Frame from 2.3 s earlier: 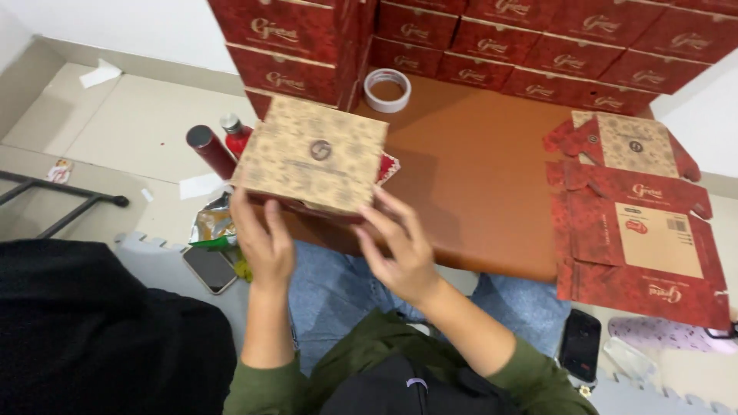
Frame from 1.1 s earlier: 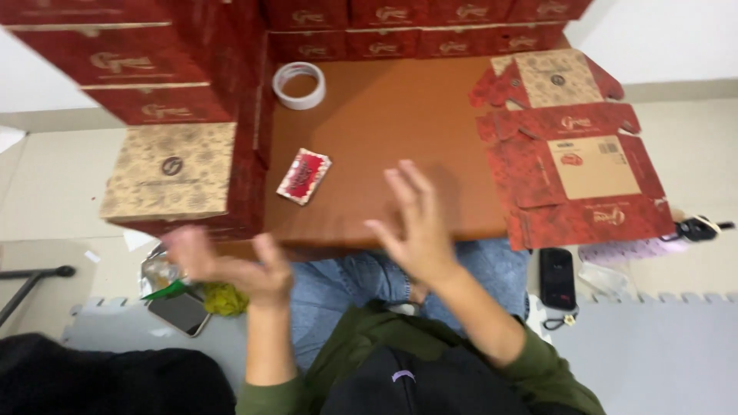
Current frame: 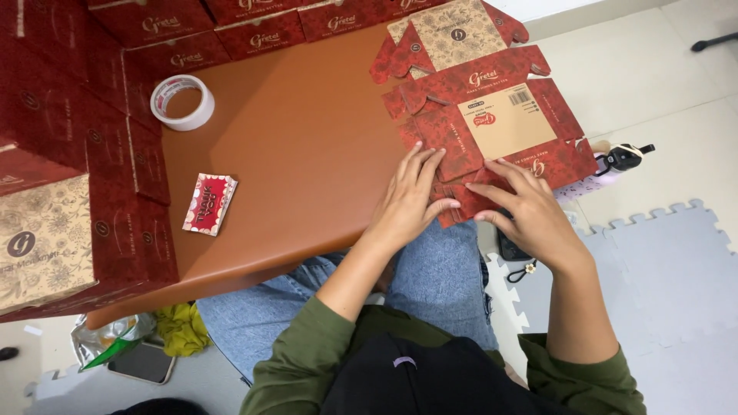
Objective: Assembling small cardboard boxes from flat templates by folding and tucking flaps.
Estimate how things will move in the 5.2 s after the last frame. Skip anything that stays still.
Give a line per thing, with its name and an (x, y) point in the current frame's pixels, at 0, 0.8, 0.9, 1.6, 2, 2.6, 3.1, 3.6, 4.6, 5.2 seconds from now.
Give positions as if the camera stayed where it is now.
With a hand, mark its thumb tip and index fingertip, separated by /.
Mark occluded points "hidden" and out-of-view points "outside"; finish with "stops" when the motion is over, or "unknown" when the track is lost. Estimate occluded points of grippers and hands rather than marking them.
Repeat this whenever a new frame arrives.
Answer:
red and tan foldable box template: (490, 110) (537, 58) (547, 34) (280, 171) (283, 162) (281, 159) (285, 163) (301, 183) (313, 178) (315, 169)
left hand: (458, 206)/(442, 150) (456, 198)/(432, 136) (458, 201)/(426, 135) (262, 262)/(278, 255) (260, 216)/(260, 209) (263, 218)/(263, 215) (297, 267)/(273, 221) (246, 233)/(239, 230) (296, 237)/(278, 218) (309, 203)/(276, 179)
right hand: (476, 217)/(474, 191) (610, 105)/(607, 97) (622, 78)/(610, 94) (381, 236)/(420, 175) (363, 191)/(356, 158) (287, 274)/(281, 224) (361, 243)/(361, 170) (398, 188)/(394, 173) (324, 213)/(328, 178) (356, 224)/(363, 195)

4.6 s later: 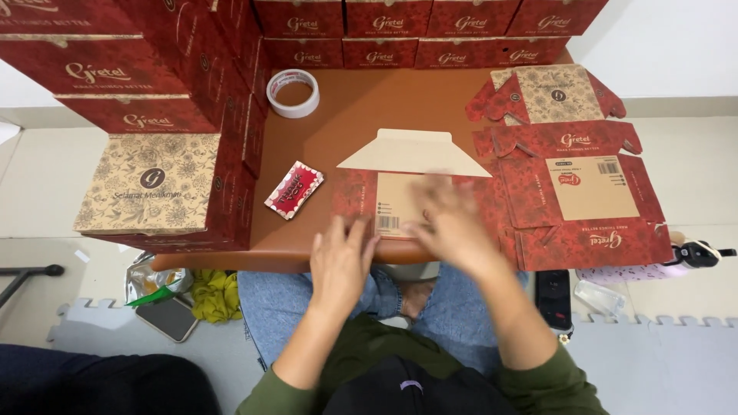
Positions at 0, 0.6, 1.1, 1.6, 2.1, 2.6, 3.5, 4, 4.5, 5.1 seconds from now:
red and tan foldable box template: (413, 190) (417, 183) (414, 184) (413, 181) (416, 182) (456, 165) (415, 199) (413, 198) (429, 172) (410, 147)
left hand: (378, 239)/(367, 216) (399, 211)/(374, 182) (405, 217)/(412, 187) (414, 217)/(412, 187) (423, 215)/(445, 205) (429, 180)/(435, 175) (393, 248)/(397, 244) (395, 247)/(400, 242) (452, 229)/(457, 224) (422, 211)/(421, 176)
right hand: (408, 224)/(417, 194) (434, 243)/(447, 219) (435, 233)/(465, 197) (450, 166)/(459, 143) (463, 224)/(475, 210) (539, 172)/(538, 152) (410, 172)/(403, 153) (429, 258)/(426, 182) (512, 136)/(507, 125) (477, 139)/(470, 122)

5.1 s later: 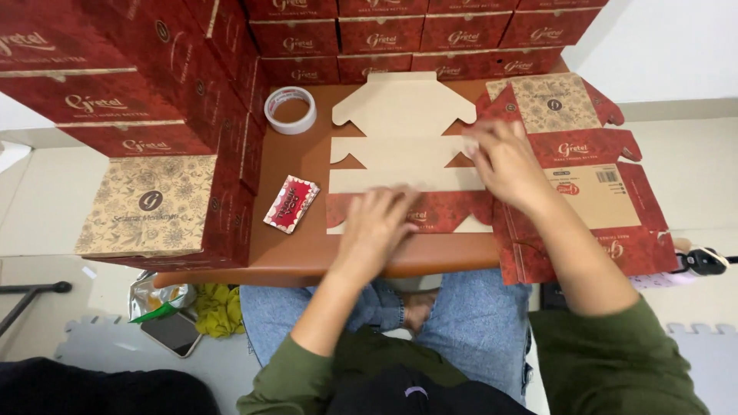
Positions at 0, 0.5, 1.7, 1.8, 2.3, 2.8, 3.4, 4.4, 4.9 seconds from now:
red and tan foldable box template: (406, 164) (409, 175) (402, 192) (407, 192) (406, 181) (404, 184) (398, 181) (407, 181) (409, 173)
left hand: (419, 228)/(417, 193) (387, 240)/(387, 237) (386, 287)/(395, 274) (384, 286)/(393, 275) (361, 269)/(364, 263) (390, 261)/(386, 248) (395, 254)/(374, 242) (387, 256)/(387, 226) (394, 175)/(372, 157)
right hand: (474, 154)/(466, 137) (482, 226)/(468, 226) (440, 293)/(443, 265) (441, 296)/(443, 268) (438, 272)/(434, 252) (441, 261)/(440, 248) (448, 256)/(439, 224) (439, 208)/(429, 191) (431, 179)/(437, 157)

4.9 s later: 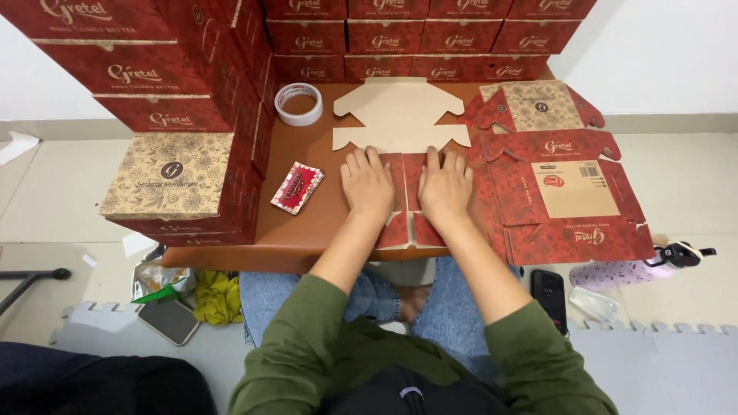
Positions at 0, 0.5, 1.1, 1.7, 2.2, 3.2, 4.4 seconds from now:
red and tan foldable box template: (404, 165) (402, 166) (404, 164) (405, 165) (404, 164) (447, 164) (447, 185)
left hand: (390, 167)/(370, 150) (390, 170)/(374, 137) (386, 143)/(378, 138) (392, 142)/(380, 116) (389, 137)/(379, 110) (395, 143)/(393, 145) (481, 227)/(481, 228)
right hand: (424, 170)/(430, 150) (424, 173)/(424, 146) (422, 134)/(430, 126) (430, 143)/(418, 116) (418, 106)/(414, 90) (554, 182)/(554, 171) (511, 236)/(518, 232)

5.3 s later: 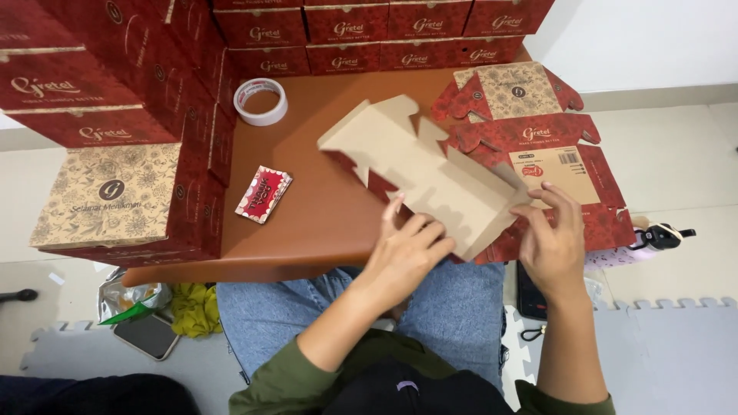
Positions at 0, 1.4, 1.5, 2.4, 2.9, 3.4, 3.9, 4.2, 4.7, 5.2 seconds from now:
red and tan foldable box template: (424, 179) (363, 191) (364, 191) (367, 184) (368, 183) (356, 185) (359, 183) (361, 181) (359, 181) (368, 192)
left hand: (446, 241)/(446, 246) (349, 284)/(347, 278) (351, 281)/(350, 273) (359, 256)/(353, 241) (355, 249)/(349, 252) (357, 250)/(353, 251) (359, 246)/(358, 243) (360, 247)/(361, 239) (395, 268)/(385, 240) (324, 234)/(344, 215)
right hand: (538, 216)/(516, 210) (373, 258)/(374, 257) (371, 255)/(373, 254) (381, 243)/(365, 248) (431, 205)/(421, 203) (393, 225)/(384, 227) (404, 224)/(390, 217) (403, 216)/(396, 211) (408, 230)/(388, 233) (390, 253)/(393, 232)

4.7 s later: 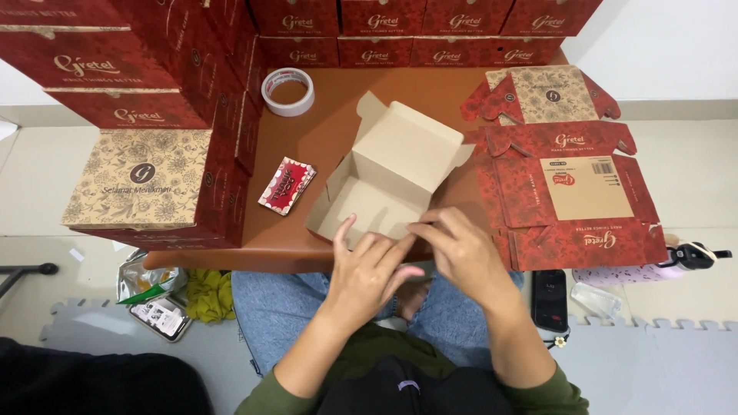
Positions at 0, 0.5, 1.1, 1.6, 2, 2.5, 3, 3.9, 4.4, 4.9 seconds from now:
red and tan foldable box template: (386, 175) (395, 187) (387, 174) (397, 176) (398, 174) (408, 175) (416, 178) stops
left hand: (420, 266)/(411, 237) (351, 226)/(373, 209) (325, 183)/(336, 187) (351, 195)/(353, 196) (364, 202)/(366, 201) (366, 208)/(378, 197) (378, 242)/(382, 234) (283, 246)/(255, 211) (280, 244)/(263, 214) (285, 246)/(283, 217)
right hand: (435, 229)/(414, 230) (417, 250)/(422, 229) (402, 252)/(388, 240) (404, 245)/(388, 235) (401, 245)/(387, 238) (372, 262)/(370, 234) (454, 233)/(452, 230) (280, 218)/(281, 197) (284, 209)/(281, 198) (284, 209)/(282, 202)

